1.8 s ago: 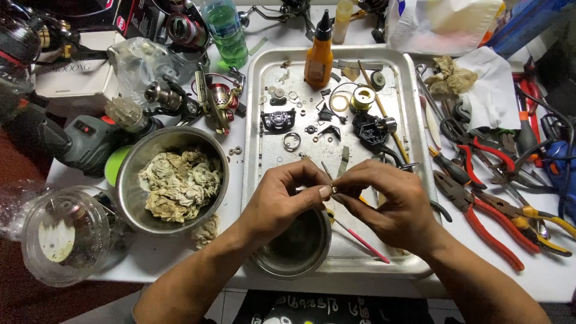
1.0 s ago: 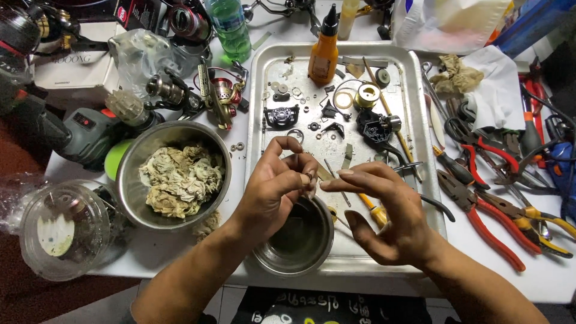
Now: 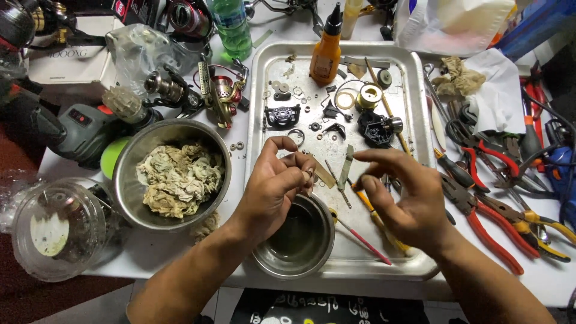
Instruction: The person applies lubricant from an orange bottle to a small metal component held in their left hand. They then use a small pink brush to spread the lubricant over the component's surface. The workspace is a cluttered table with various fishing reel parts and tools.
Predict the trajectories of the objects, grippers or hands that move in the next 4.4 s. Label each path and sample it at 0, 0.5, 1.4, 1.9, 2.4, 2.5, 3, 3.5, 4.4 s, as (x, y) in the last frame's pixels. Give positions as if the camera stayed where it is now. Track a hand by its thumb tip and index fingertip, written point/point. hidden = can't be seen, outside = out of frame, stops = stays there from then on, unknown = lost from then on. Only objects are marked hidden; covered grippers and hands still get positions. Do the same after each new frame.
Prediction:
orange oil bottle with black nozzle: (326, 52) (324, 51) (367, 77) (379, 149) (374, 149) (372, 149) stops
small metal bearing: (311, 177) (306, 170) (311, 172) (322, 183) stops
left hand: (304, 178)/(293, 146) (297, 174)/(288, 146) (305, 176)/(294, 149) (315, 188)/(306, 159) (318, 190)/(307, 160) stops
right hand: (365, 180)/(354, 153) (325, 79)/(345, 47) (366, 100)/(391, 70) (391, 166)/(388, 140) (388, 165)/(388, 142) (388, 166)/(387, 141) (388, 172)/(388, 144) (388, 174)/(388, 144) (392, 177)/(389, 144)

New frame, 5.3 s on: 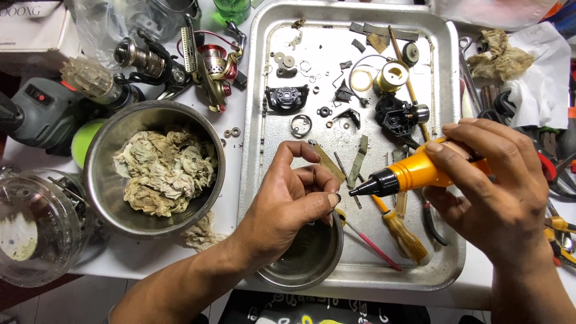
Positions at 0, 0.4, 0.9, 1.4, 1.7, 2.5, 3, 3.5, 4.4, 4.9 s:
orange oil bottle with black nozzle: (419, 169) (412, 175) (409, 174) (414, 173) (413, 173) (400, 224) (410, 188) stops
left hand: (331, 200)/(316, 165) (333, 198)/(316, 164) (333, 199)/(315, 163) (336, 197)/(341, 165) (335, 202)/(331, 161) (329, 201)/(322, 160) (329, 201)/(316, 158) stops
right hand: (425, 191)/(432, 145) (416, 186)/(420, 150) (417, 184)/(417, 152) (419, 172)/(421, 150) (426, 172)/(422, 150) (397, 251)/(386, 224) (411, 211)/(403, 169) (418, 195)/(413, 164) (438, 190)/(420, 166) (438, 189)/(420, 165)

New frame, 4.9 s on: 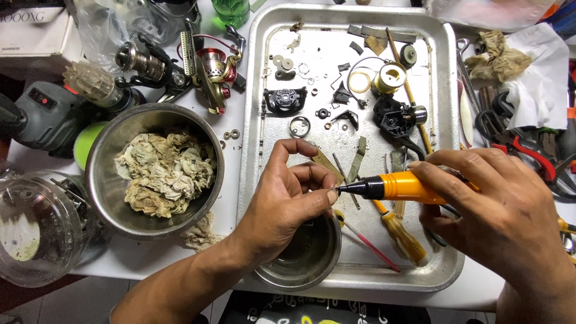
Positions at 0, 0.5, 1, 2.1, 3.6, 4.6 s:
orange oil bottle with black nozzle: (405, 186) (405, 187) (406, 189) (415, 189) (431, 46) (329, 35)
small metal bearing: (337, 192) (337, 192) (337, 192) (337, 192) (330, 192) (323, 186)
left hand: (332, 197)/(314, 158) (333, 195)/(313, 157) (333, 195)/(315, 157) (331, 197)/(314, 158) (324, 197)/(313, 157) (316, 193)/(306, 148)
right hand: (434, 189)/(415, 165) (431, 194)/(415, 166) (436, 194)/(419, 170) (441, 195)/(428, 169) (400, 81)/(421, 40) (346, 138)/(340, 101)

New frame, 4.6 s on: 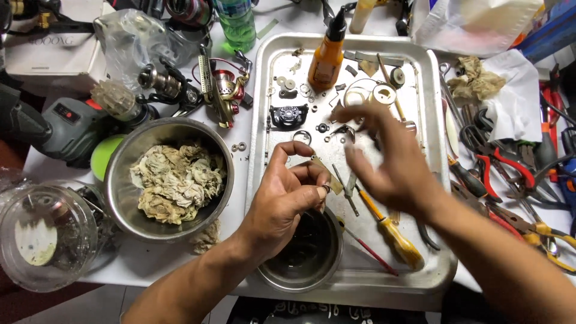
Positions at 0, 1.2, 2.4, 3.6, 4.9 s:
small metal bearing: (327, 189) (330, 194) (328, 193) (338, 204) (328, 193)
left hand: (321, 195)/(311, 156) (324, 197)/(314, 162) (320, 200)/(313, 162) (333, 209)/(324, 169) (323, 198)/(311, 158)
right hand: (347, 145)/(342, 114) (375, 247)/(363, 175) (389, 257)/(378, 179) (346, 234)/(337, 190) (356, 270)/(334, 194)

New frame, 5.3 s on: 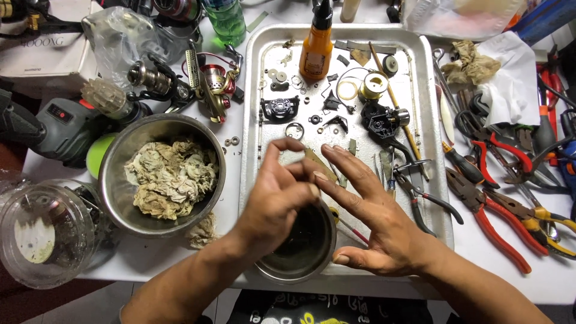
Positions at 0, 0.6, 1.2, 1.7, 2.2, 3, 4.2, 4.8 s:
small metal bearing: (318, 186) (328, 201) (322, 195) (330, 205) (324, 196) (313, 183) (316, 182) (321, 187)
left hand: (315, 195)/(304, 154) (323, 204)/(315, 166) (318, 201)/(307, 158) (321, 207)/(314, 165) (319, 201)/(309, 157) (308, 194)/(296, 152) (310, 186)/(294, 150) (315, 193)/(303, 154)
right hand: (338, 257)/(318, 180) (335, 258)/(312, 180) (335, 261)/(316, 178) (337, 260)/(315, 180) (338, 260)/(317, 177) (337, 259)/(315, 179) (352, 274)/(346, 168) (349, 273)/(344, 170)

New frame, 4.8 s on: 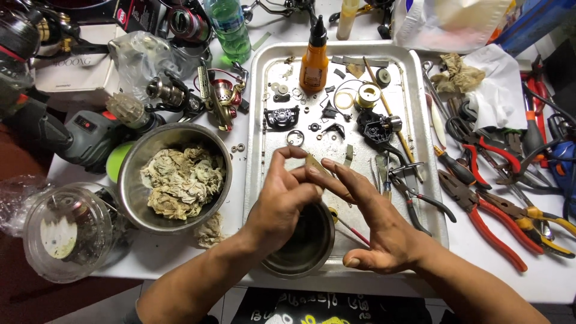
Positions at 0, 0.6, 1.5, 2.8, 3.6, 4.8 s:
small metal bearing: (322, 188) (278, 158) (208, 165) (295, 146) (337, 173) (338, 172)
small steel bowl of dark liquid: (293, 237) (293, 237) (283, 218) (172, 169) (189, 163) (189, 163)
left hand: (317, 193)/(306, 158) (272, 162)/(249, 130) (201, 173)/(160, 128) (292, 150)/(267, 114) (334, 175)/(326, 146) (335, 179)/(331, 153)
right hand: (346, 260)/(340, 168) (330, 200)/(327, 172) (306, 177)/(318, 185) (268, 133)/(279, 140) (360, 217)/(353, 152) (365, 228)/(359, 150)

